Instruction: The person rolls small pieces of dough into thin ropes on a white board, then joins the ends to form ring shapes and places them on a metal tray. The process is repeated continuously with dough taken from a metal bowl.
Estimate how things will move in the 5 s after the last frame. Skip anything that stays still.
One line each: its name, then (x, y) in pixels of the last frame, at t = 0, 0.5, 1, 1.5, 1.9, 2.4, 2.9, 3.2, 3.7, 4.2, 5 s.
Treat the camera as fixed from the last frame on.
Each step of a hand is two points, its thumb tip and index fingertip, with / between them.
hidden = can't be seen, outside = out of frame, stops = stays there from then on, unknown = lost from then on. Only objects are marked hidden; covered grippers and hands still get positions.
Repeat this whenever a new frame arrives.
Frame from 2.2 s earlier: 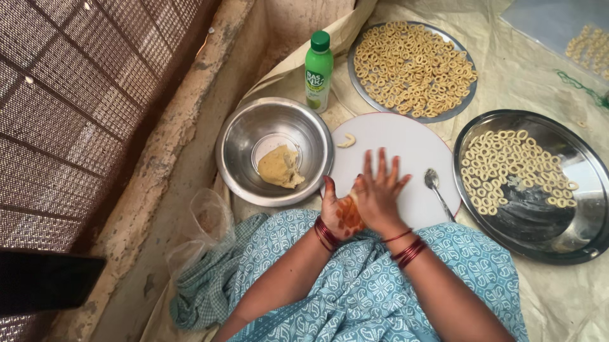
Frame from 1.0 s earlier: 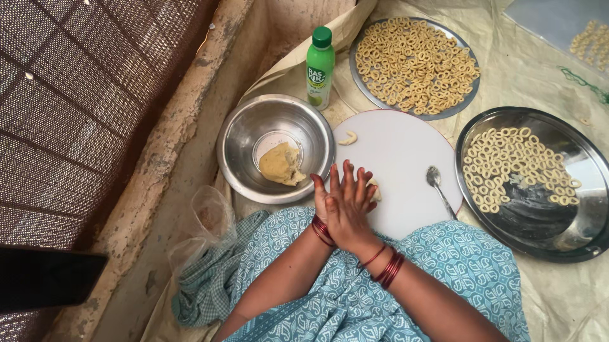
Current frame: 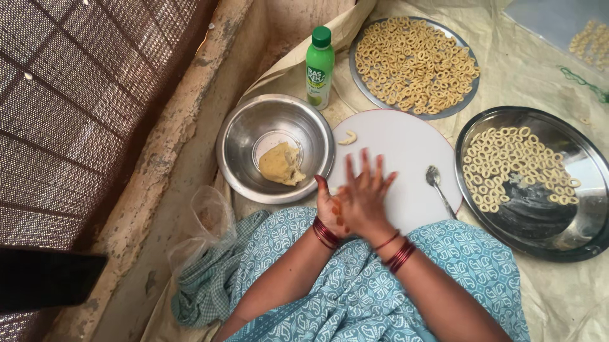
dough rope shaped into a ring: (364, 203) (367, 204) (367, 208) (366, 212) (365, 215) (365, 213) (357, 193) (354, 195) (361, 206) stops
left hand: (313, 176)/(367, 168) (322, 175)/(379, 175) (318, 175)/(368, 170) (329, 179)/(369, 168) (326, 177)/(382, 182) (326, 175)/(383, 181) (320, 172)/(365, 175) (323, 170)/(377, 175) (321, 172)/(378, 176) (311, 174)/(365, 167) (317, 175)/(369, 176)
right hand: (342, 188)/(352, 157) (374, 169)/(387, 143) (346, 186)/(350, 156) (340, 188)/(347, 158) (362, 172)/(375, 147) (364, 171)/(374, 149) (355, 200)/(356, 193) (351, 199)/(356, 187) (361, 175)/(356, 162) (328, 196)/(334, 169) (375, 171)/(392, 147)

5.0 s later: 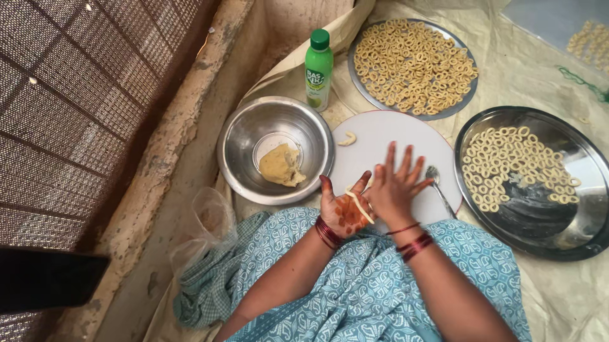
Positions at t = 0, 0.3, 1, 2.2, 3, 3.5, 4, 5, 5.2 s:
dough rope shaped into a ring: (360, 206) (353, 199) (362, 188) (342, 200) hidden hidden hidden hidden (364, 201)
left hand: (318, 172)/(370, 172) (314, 175)/(357, 164) (346, 176)/(363, 170) (323, 172)/(360, 168) (311, 172)/(357, 160) (319, 171)/(363, 175) (328, 173)/(367, 168) (317, 175)/(372, 167) (317, 172)/(368, 168)
right hand: (376, 168)/(392, 144) (363, 188)/(366, 182) (365, 185)/(363, 183) (350, 208)/(348, 198) (335, 192)/(335, 165) (328, 203)/(327, 175) (322, 206)/(323, 177) (357, 177)/(366, 149) (385, 161)/(399, 136)

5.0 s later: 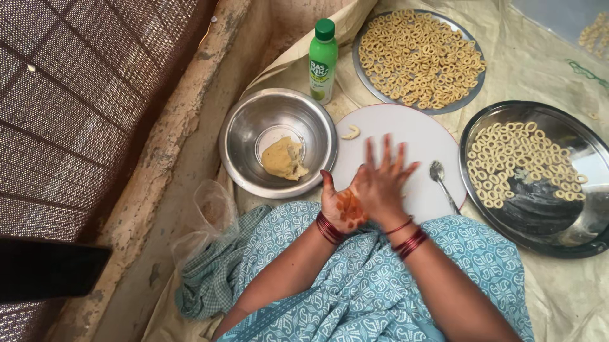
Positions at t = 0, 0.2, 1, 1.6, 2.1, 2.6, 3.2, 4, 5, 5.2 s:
dough rope shaped into a ring: hidden (366, 195) (364, 199) (362, 202) (366, 178) (365, 169) (368, 169) (370, 172) stops
left hand: (319, 169)/(375, 161) (319, 166)/(371, 162) (318, 167)/(370, 157) (324, 164)/(385, 168) (352, 165)/(381, 177) (356, 171)/(360, 169) (361, 172)/(361, 168) (364, 175)/(367, 173) stops
right hand: (360, 171)/(369, 142) (388, 155)/(403, 129) (350, 174)/(360, 146) (378, 161)/(391, 139) (375, 164)/(370, 162) (379, 162)/(379, 159) (380, 162)/(373, 164) (376, 169)/(373, 165) stops

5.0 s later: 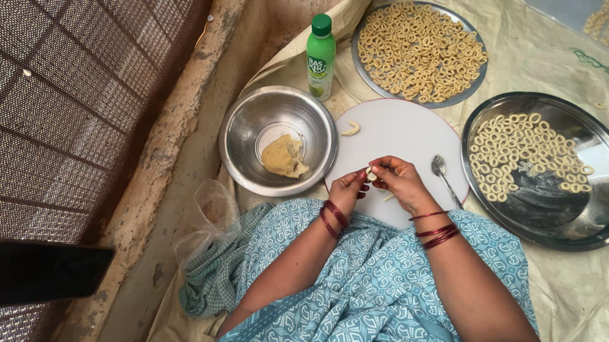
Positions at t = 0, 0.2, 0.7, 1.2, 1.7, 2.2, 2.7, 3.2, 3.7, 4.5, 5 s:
large dark steel tray of dough rings: (541, 171) (541, 171) (541, 171) (541, 171) (541, 171) (541, 171) (541, 171) (541, 171) (541, 171) (560, 172) (561, 189)
dough rope shaped into a ring: (371, 174) (371, 172) (370, 170) (370, 171) (369, 169) (371, 168) (489, 165) (540, 206) (493, 186) stops
left hand: (364, 174)/(370, 173) (367, 177)/(369, 176) (357, 170)/(366, 169) (363, 173)/(366, 174) (359, 170)/(364, 174) (355, 169)/(367, 173) (351, 174)/(362, 177) (353, 183)/(358, 183) stops
right hand: (375, 168)/(372, 165) (376, 168)/(373, 165) (377, 168)/(374, 164) (378, 164)/(373, 163) (375, 168)/(372, 162) (377, 168)/(374, 162) (488, 167)/(489, 163) (528, 206)/(534, 205) (533, 209)/(535, 206) (559, 257)/(567, 255) (476, 218)/(486, 222)

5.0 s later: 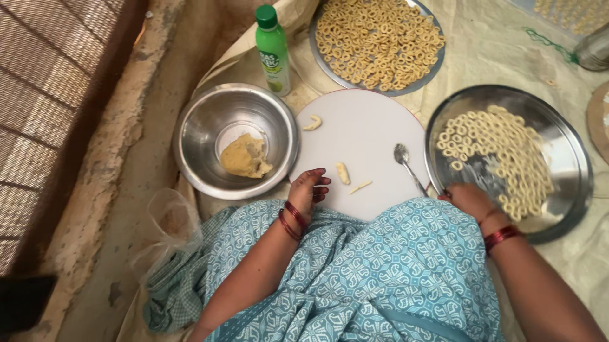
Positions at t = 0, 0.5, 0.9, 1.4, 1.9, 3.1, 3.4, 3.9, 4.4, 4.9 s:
thin dough strip shaped into a ring: (361, 187) (361, 187) (349, 190) (331, 171) (326, 164) (326, 169) (329, 168) (330, 170) (330, 170) (413, 169)
left hand: (318, 175)/(323, 172) (314, 170)/(319, 168) (313, 171)/(318, 168) (317, 167)/(322, 165) (315, 162)/(319, 158) (325, 171)/(323, 166) (325, 169)/(327, 163) (329, 174)/(333, 174) (324, 168)/(331, 171) (326, 181)/(333, 180)
right hand: (438, 198)/(448, 201) (362, 170)/(359, 172) (355, 185)/(353, 184) (337, 168)/(333, 165) (331, 170)/(326, 163) (335, 168)/(330, 163) (335, 169)/(332, 162) (336, 169)/(332, 163) (337, 170)/(334, 159) (472, 148)/(479, 141)

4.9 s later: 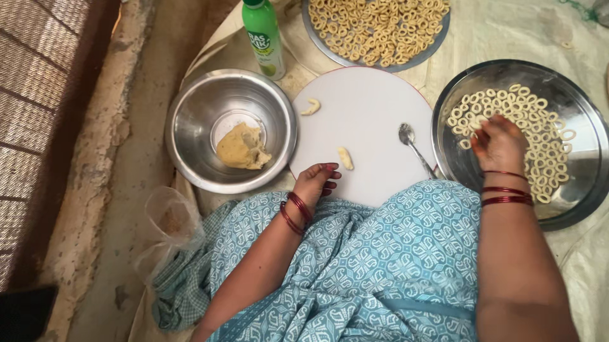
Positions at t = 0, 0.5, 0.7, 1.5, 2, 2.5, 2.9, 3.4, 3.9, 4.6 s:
thin dough strip shaped into a ring: (425, 151) (485, 144) (490, 135) (480, 138) (472, 141) stops
short thick dough piece: (345, 159) (345, 159) (345, 159) (345, 159) (345, 159) (305, 164) (324, 159) (316, 165) (293, 180) (309, 165)
left hand: (329, 170)/(337, 168) (330, 162)/(336, 162) (329, 160)/(335, 161) (326, 162)/(332, 162) (321, 159)/(326, 158) (281, 146)/(311, 141) (291, 157)/(333, 147) (288, 163)/(327, 150) (275, 150)/(310, 135) (280, 157)/(305, 147)
right hand: (483, 124)/(491, 116) (490, 151)/(497, 148) (495, 144)/(503, 139) (474, 150)/(481, 135) (383, 130)/(383, 120) (311, 174)/(306, 161) (325, 127)/(342, 125) (323, 140)/(339, 123) (299, 197)/(307, 166) (309, 173)/(310, 159)

